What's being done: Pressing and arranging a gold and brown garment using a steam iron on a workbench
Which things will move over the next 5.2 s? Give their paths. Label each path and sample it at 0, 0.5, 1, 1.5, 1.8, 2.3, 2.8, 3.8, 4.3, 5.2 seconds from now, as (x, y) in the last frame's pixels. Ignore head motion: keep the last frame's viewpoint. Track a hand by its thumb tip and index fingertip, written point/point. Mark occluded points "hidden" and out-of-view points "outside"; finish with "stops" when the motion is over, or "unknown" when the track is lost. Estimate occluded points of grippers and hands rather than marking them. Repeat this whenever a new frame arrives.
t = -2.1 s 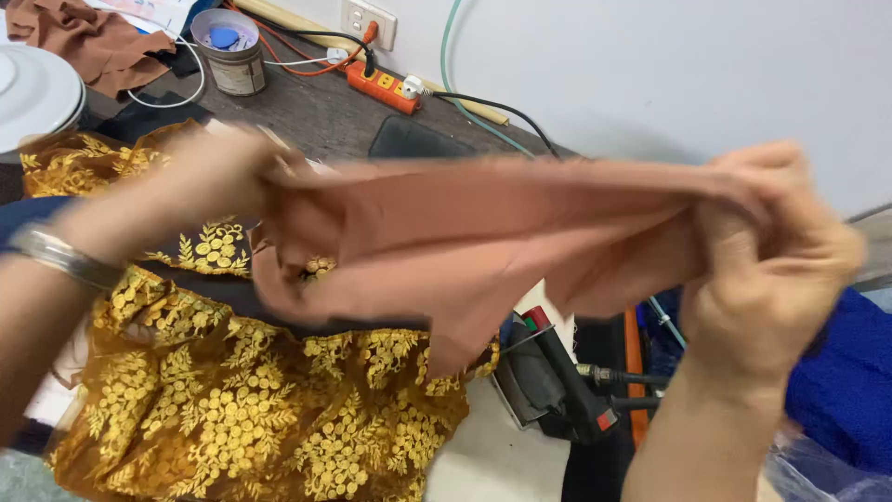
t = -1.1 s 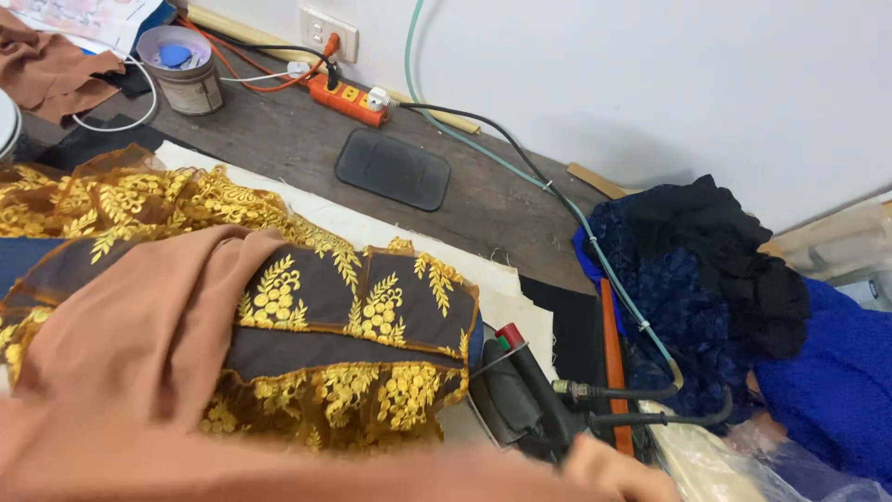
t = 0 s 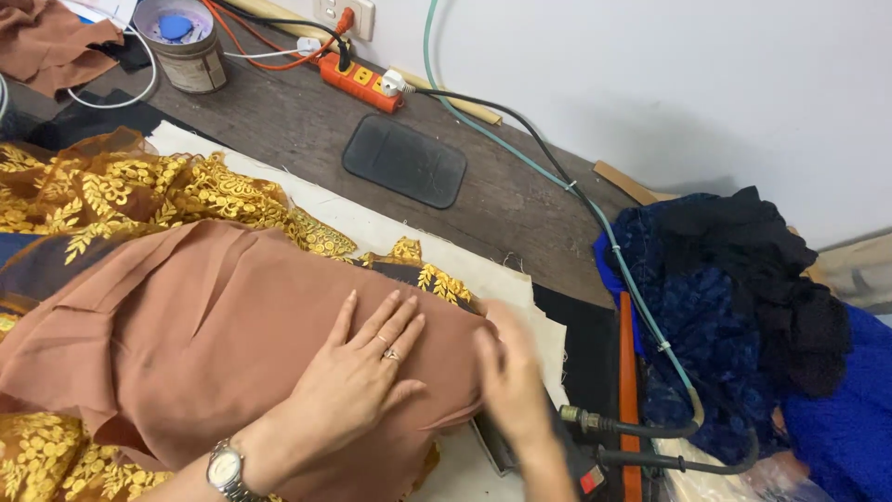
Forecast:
brown pressing cloth: (258, 349) (255, 344) (266, 347) (262, 363) (282, 349) stops
steam iron: (557, 446) (557, 446) (557, 446) (526, 418) (540, 419) (530, 391) (532, 400) (565, 439) (309, 326) (593, 473)
left hand: (425, 388)/(423, 316) (435, 383)/(429, 304) (485, 404)/(480, 322) (370, 341)/(367, 280) (241, 352)/(241, 280) (242, 353)/(249, 293) (199, 344)/(203, 285) (315, 314)/(318, 263) (286, 288)/(297, 241) (244, 279)/(254, 231)
right hand: (482, 334)/(479, 306) (492, 342)/(515, 343) (560, 361)/(568, 361) (529, 373)/(527, 394) (556, 390)/(565, 428) (538, 366)/(551, 406) (567, 382)/(591, 440) (632, 444)/(625, 429) (506, 386)/(539, 403) (680, 486)/(644, 436)

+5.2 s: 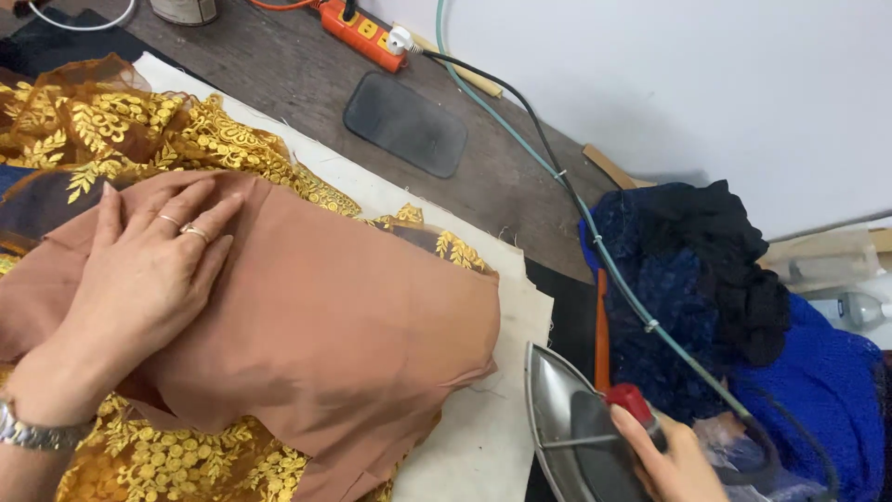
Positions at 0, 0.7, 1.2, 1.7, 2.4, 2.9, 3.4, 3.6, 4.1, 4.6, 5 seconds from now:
brown pressing cloth: (286, 314) (286, 314) (286, 314) (286, 314) (286, 314) (286, 314) (286, 314) (286, 314) (286, 314) (263, 329) (263, 329)
steam iron: (592, 439) (384, 276) (478, 366) (579, 455) (387, 338) (370, 369) (549, 424) (549, 414) (491, 248) (470, 217) (480, 219)
left hand: (227, 243)/(237, 192) (196, 243)/(213, 198) (187, 240)/(203, 195) (194, 259)/(203, 213) (158, 251)/(185, 214) (135, 250)/(171, 215) (118, 249)/(155, 210) (120, 253)/(153, 215) (139, 268)/(167, 229) (160, 254)/(179, 218) (180, 201)/(189, 200)
right hand: (635, 449)/(609, 406) (353, 221)/(431, 250) (477, 339)/(516, 367) (598, 415)/(614, 461) (361, 302)/(408, 313) (348, 390)/(428, 371) (563, 396)/(578, 419) (567, 383)/(572, 422) (492, 216)/(502, 231) (500, 228)/(499, 216) (505, 316)/(512, 322)

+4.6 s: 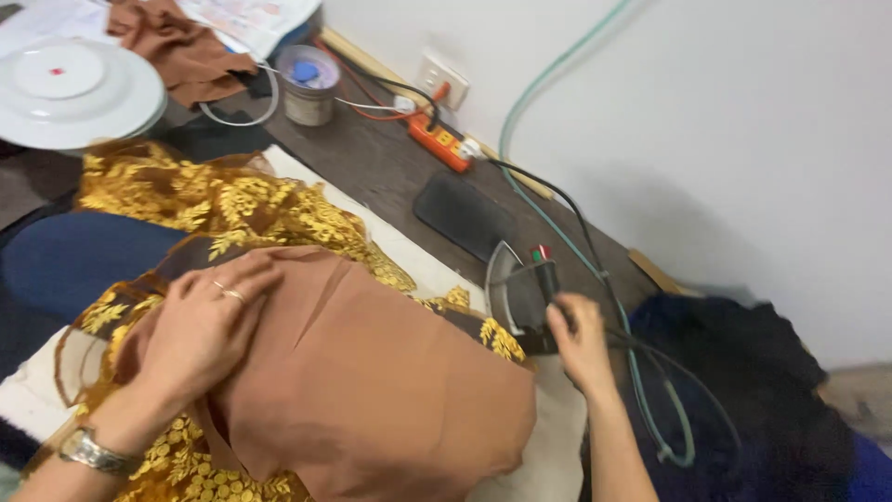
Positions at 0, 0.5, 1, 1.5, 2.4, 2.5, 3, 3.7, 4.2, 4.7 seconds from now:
brown pressing cloth: (341, 376) (334, 378) (247, 394) (251, 303) (256, 188) (288, 188) stops
gold embroidered brown lace garment: (230, 206) (230, 206) (230, 206) (230, 206) (230, 206) (230, 206) (230, 206) (295, 393) (284, 398) (300, 406)
left hand: (259, 297)/(280, 269) (282, 255)/(288, 255) unknown
right hand: (549, 314)/(549, 302) (548, 404)/(555, 412) outside outside (475, 380)/(492, 340) (459, 381)/(475, 341) (570, 437)/(551, 428) (524, 465)/(522, 452) (506, 398)/(516, 406) (564, 404)/(566, 416)

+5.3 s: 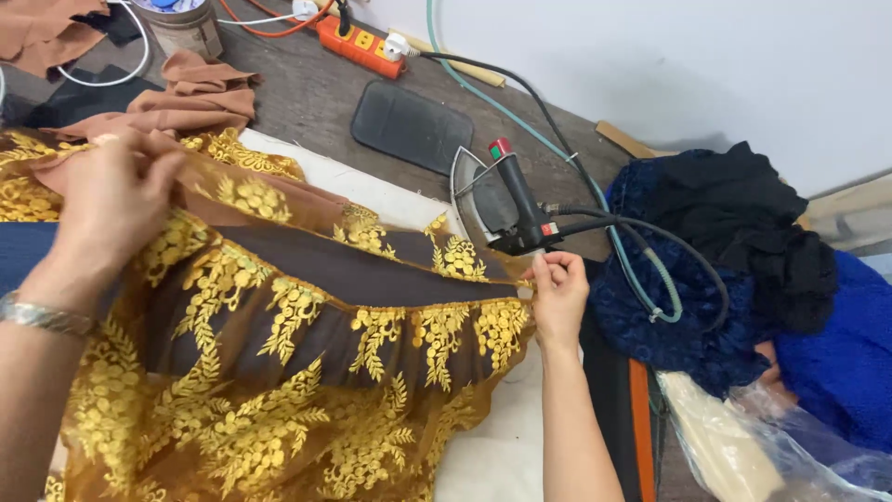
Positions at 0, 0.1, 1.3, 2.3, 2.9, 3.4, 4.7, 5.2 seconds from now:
steam iron: (499, 202) (499, 202) (499, 202) (489, 206) (597, 268) (526, 327) (537, 331) (263, 254)
gold embroidered brown lace garment: (300, 342) (295, 341) (288, 346) (272, 341) (272, 341) (272, 341) (259, 345) (237, 358)
left hand: (175, 160)/(163, 171) (178, 182)/(165, 191) (449, 365)/(469, 316) (469, 405)/(480, 369) (479, 409)/(477, 389) (481, 447)/(485, 410) (203, 277)/(209, 241) (145, 249)/(154, 232)
right hand: (535, 262)/(543, 267) (521, 268)/(527, 272) (480, 398)/(486, 413) (492, 156)/(497, 184) (634, 243)/(655, 283) (538, 338)/(560, 336) (567, 296)/(613, 323) (311, 214)/(371, 236)

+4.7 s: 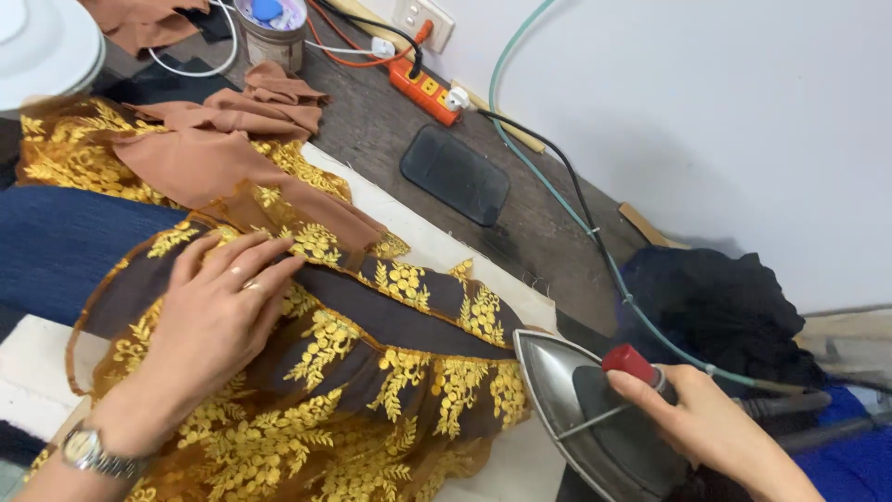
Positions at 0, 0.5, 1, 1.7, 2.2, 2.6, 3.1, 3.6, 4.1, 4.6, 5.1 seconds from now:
steam iron: (602, 418) (388, 302) (480, 332) (317, 278) (432, 326) (349, 330) (422, 355) (227, 242) (443, 369) (605, 358) (487, 231)
gold embroidered brown lace garment: (314, 363) (280, 367) (273, 355) (260, 355) (238, 360) (245, 372) (220, 366) (238, 373) (267, 361) (284, 355) (279, 328)
left hand: (284, 290)/(297, 259) (230, 250)/(239, 235) (230, 217)/(205, 222) (207, 214)/(190, 222) (195, 254)/(197, 235) (183, 257)/(202, 233) (159, 239)/(144, 213) (133, 253)/(129, 226) (128, 244)/(133, 220) (130, 244)/(138, 221) (138, 253)/(139, 233)
right hand: (607, 378)/(646, 413) (398, 256)/(448, 288) (489, 289)/(532, 313) (325, 239)/(387, 257) (442, 295)/(479, 320) (351, 333)/(404, 334) (434, 318)/(472, 338) (200, 182)/(280, 211) (441, 351)/(484, 365) (620, 296)/(656, 359) (478, 188)/(493, 215)

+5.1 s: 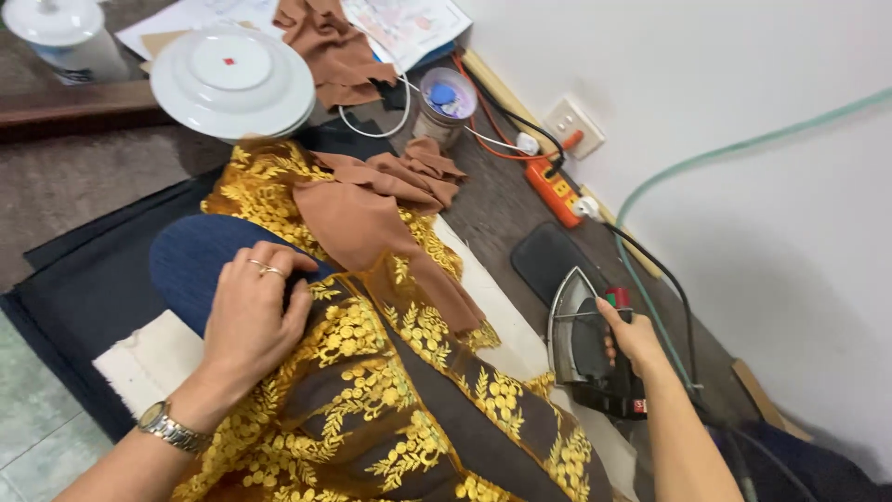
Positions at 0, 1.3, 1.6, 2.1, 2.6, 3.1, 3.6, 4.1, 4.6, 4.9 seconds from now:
gold embroidered brown lace garment: (390, 397) outside (419, 492) outside (482, 498) (482, 494) outside (541, 476) stops
left hand: (303, 290)/(311, 273) outside outside (399, 443)/(407, 406) outside/(530, 473) outside/(527, 473) (501, 472)/(522, 403) (500, 469)/(516, 393) (526, 476)/(539, 392) (440, 286)/(452, 271)
right hand: (597, 301)/(604, 332) outside outside (646, 499)/(644, 459) (519, 368)/(523, 376) (509, 354)/(521, 365) (553, 448)/(549, 398) (637, 346)/(652, 326) (598, 290)/(596, 312) (621, 301)/(627, 299)

